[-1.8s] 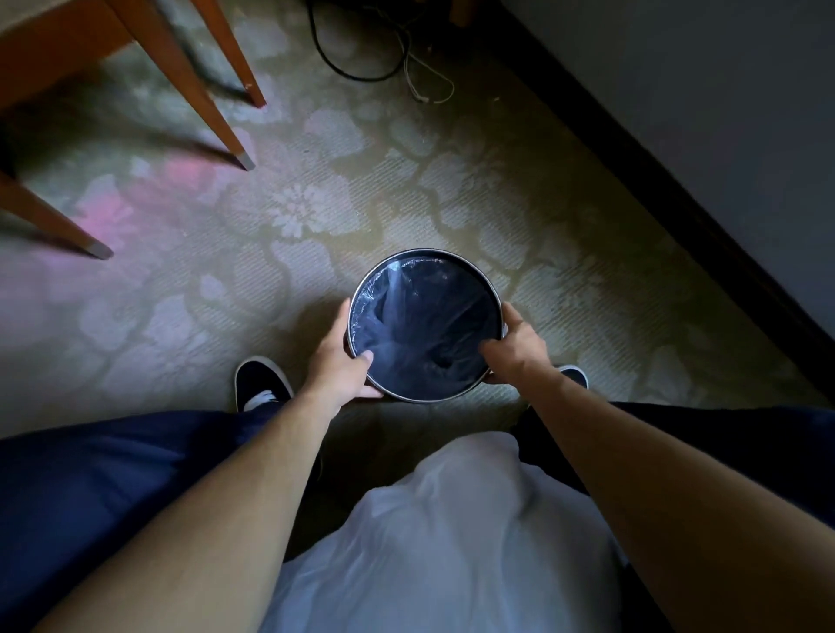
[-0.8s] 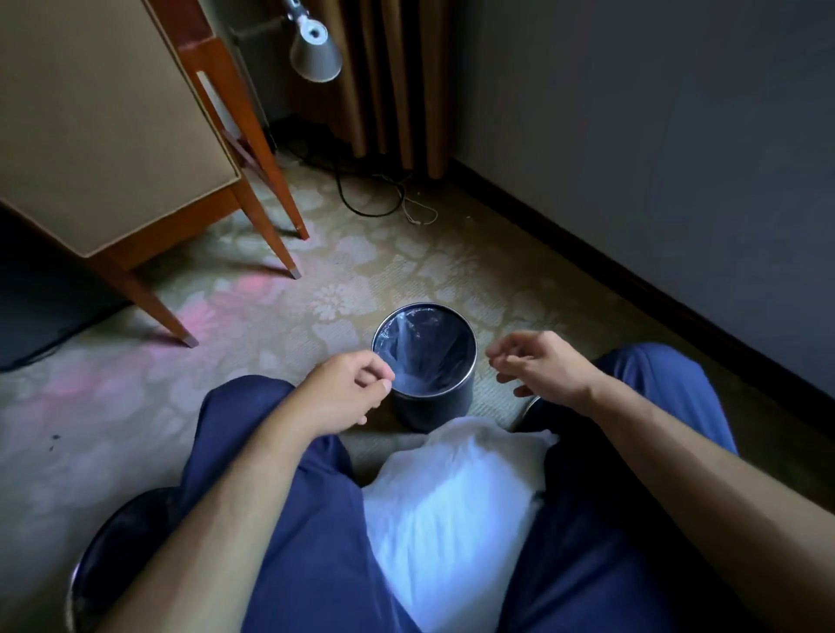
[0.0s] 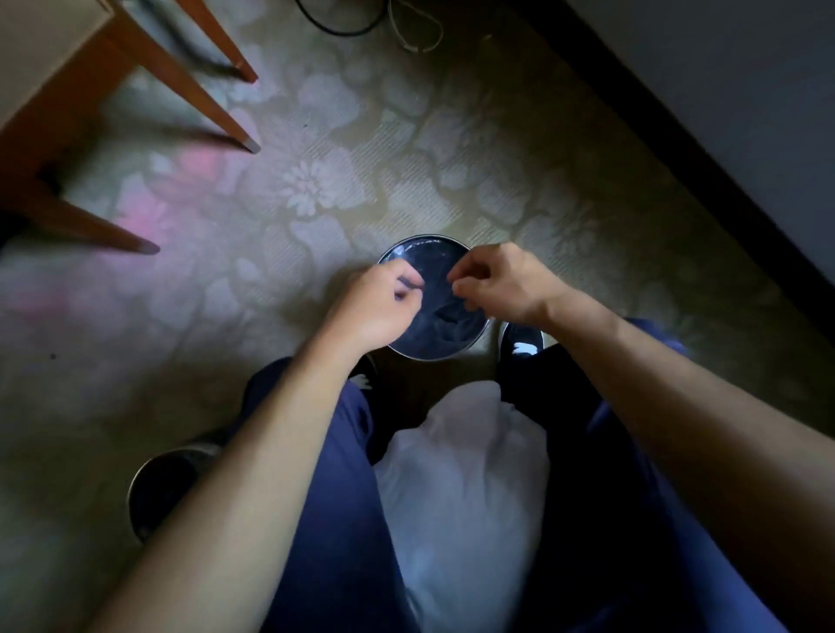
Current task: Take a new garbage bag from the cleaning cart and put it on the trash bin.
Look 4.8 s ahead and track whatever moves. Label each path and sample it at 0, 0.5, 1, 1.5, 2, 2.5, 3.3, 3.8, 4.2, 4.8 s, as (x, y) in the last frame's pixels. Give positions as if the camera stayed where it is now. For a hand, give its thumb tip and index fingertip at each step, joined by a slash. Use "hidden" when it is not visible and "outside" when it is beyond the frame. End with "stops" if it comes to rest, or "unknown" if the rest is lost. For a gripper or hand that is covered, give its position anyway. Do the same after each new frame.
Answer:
left hand: (416, 294)/(423, 287) (358, 486)/(376, 498) (110, 529)/(133, 527) outside outside outside outside outside outside outside
right hand: (462, 286)/(450, 285) (590, 378)/(578, 391) (633, 240)/(621, 270) outside outside outside outside outside outside outside

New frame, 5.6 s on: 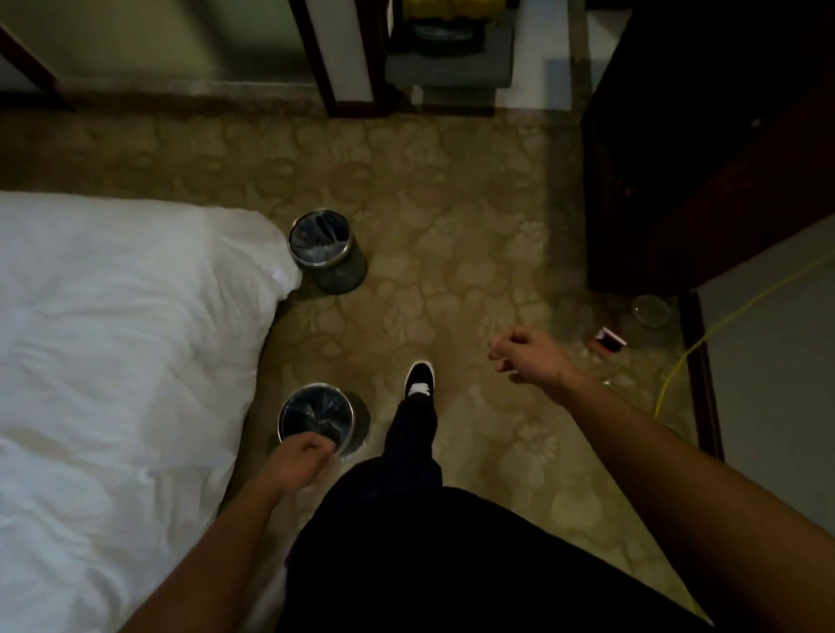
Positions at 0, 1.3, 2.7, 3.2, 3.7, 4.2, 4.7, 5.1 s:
clear plastic garbage bag: hidden outside outside outside outside (413, 41) (387, 143) (352, 300)
left hand: (328, 452)/(332, 464) (372, 65)/(376, 64) outside outside (449, 46)/(448, 46) (528, 126)/(530, 126) (485, 229)/(483, 231) (525, 347)/(524, 345)
right hand: (492, 341)/(492, 348) outside outside outside outside (433, 57)/(434, 63) (405, 142)/(406, 144) (387, 289)/(376, 291)

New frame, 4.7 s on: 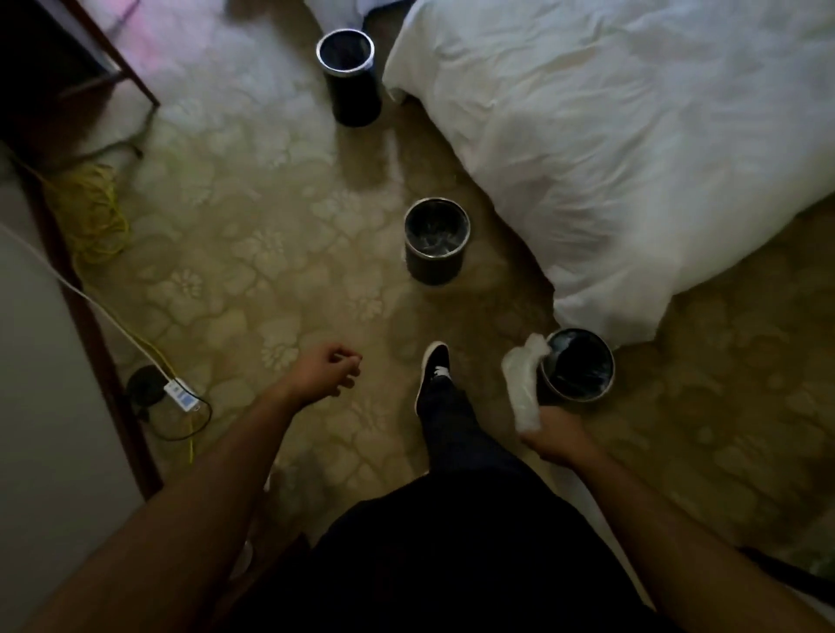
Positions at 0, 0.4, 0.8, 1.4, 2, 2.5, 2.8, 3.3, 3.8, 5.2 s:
clear plastic garbage bag: (526, 389) (412, 212) (269, 69) (274, 1) outside outside outside outside outside outside
left hand: (353, 359)/(358, 363) (259, 288)/(263, 294) (195, 234)/(199, 239) (141, 0)/(147, 9) outside outside outside outside outside outside
right hand: (524, 430)/(527, 437) (406, 261)/(416, 259) (277, 116)/(280, 113) (294, 38)/(304, 41) outside outside outside outside outside outside

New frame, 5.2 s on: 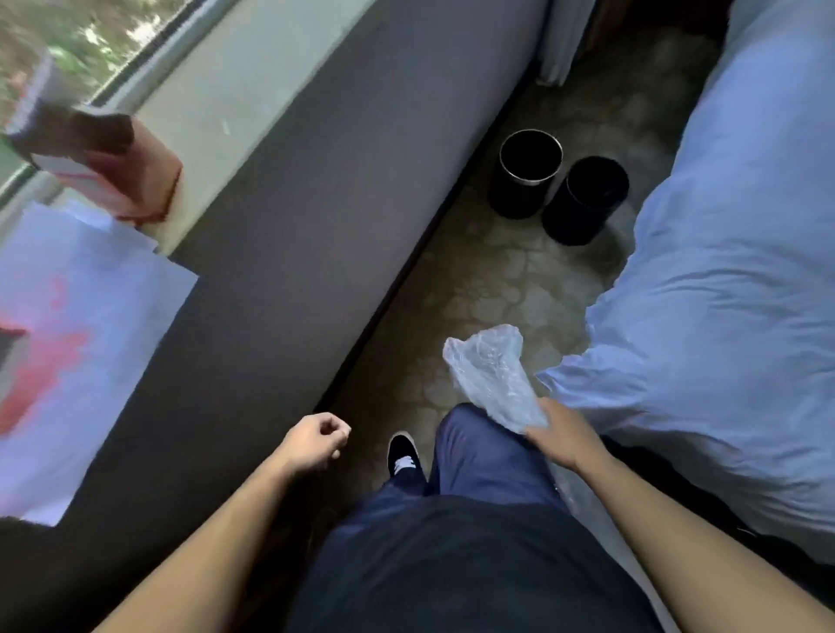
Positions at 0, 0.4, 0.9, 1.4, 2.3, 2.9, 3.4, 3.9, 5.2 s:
clear plastic garbage bag: (500, 385) (595, 388) (673, 192) (686, 47) outside (689, 108) (683, 155) (665, 148) (613, 172)
left hand: (341, 436)/(345, 441) (475, 271)/(475, 276) (492, 175)/(492, 179) (562, 61)/(562, 65) (656, 54)/(661, 56) (661, 153)/(662, 150) (687, 158)/(686, 155) (714, 143)/(672, 130) (599, 203)/(587, 206)
right hand: (518, 424)/(519, 426) (588, 425)/(588, 426) (646, 188)/(659, 195) (707, 70)/(708, 76) outside/(705, 0) (674, 110)/(668, 114) (666, 153)/(664, 153) (634, 153)/(623, 158) (634, 146)/(633, 142)

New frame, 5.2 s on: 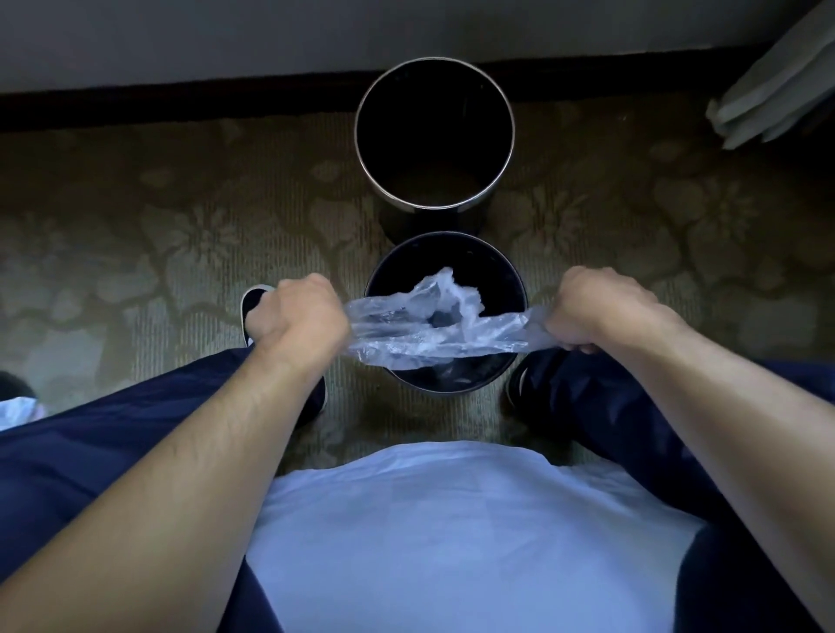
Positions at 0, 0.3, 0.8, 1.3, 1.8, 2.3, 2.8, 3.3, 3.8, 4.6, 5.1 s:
clear plastic garbage bag: (437, 326) (461, 303) (406, 297) (422, 337) (442, 355) (438, 334) (442, 299) (442, 317) (440, 315) (444, 312) (448, 311)
left hand: (318, 335)/(310, 313) (433, 307)/(420, 280) (424, 362)/(440, 355) (419, 379)/(436, 385) (383, 397)/(382, 401) (367, 302)/(381, 310) (386, 261)/(389, 225) (380, 242)/(392, 291) (441, 316)/(436, 292) (429, 397)/(443, 381) (399, 190)/(401, 173)
right hand: (552, 339)/(567, 334) (545, 324)/(547, 331) (451, 337)/(435, 326) (487, 367)/(482, 376) (505, 391)/(516, 401) (487, 327)/(495, 349) (492, 255)/(501, 244) (489, 263)/(504, 271) (457, 329)/(448, 297) (445, 266)/(447, 231) (492, 187)/(488, 174)

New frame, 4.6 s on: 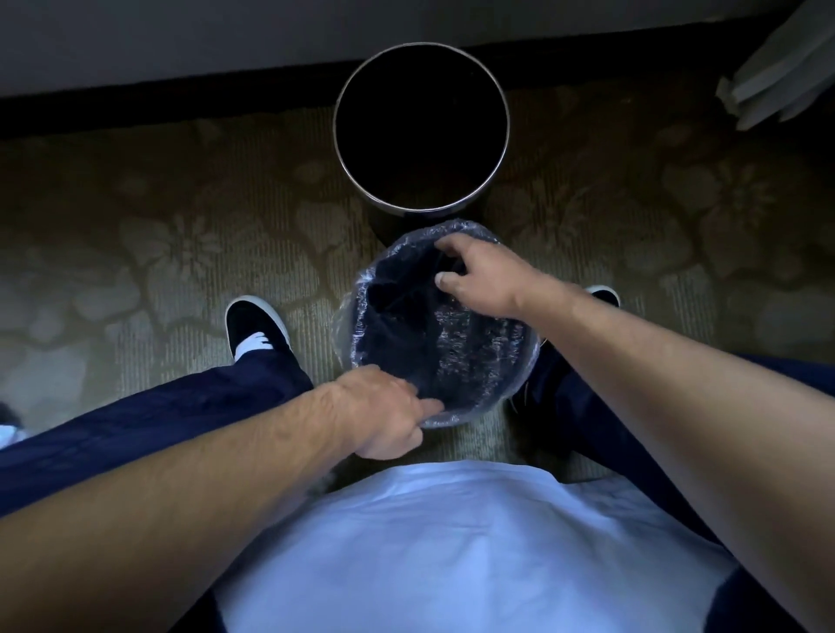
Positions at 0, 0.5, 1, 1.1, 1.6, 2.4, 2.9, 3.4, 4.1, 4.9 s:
black bin outer sleeve with silver rim: (421, 134) (421, 134) (421, 136) (421, 138) (398, 70) (471, 308) (474, 320) (467, 317) (456, 333) (439, 328)
left hand: (423, 422)/(439, 400) (381, 196)/(383, 176) (351, 152)/(334, 107) (352, 166)/(343, 104) (307, 120)/(304, 19) (194, 414)/(197, 147) (278, 398)/(277, 197) (302, 390)/(290, 210) (324, 403)/(339, 268) (347, 387)/(357, 294)
right hand: (437, 277)/(439, 237) (485, 189)/(481, 174) (492, 146)/(504, 103) (488, 159)/(503, 98) (488, 102)/(506, 1) (794, 379)/(769, 163) (718, 362)/(689, 196) (661, 356)/(640, 209) (614, 355)/(580, 239) (546, 341)/(526, 266)

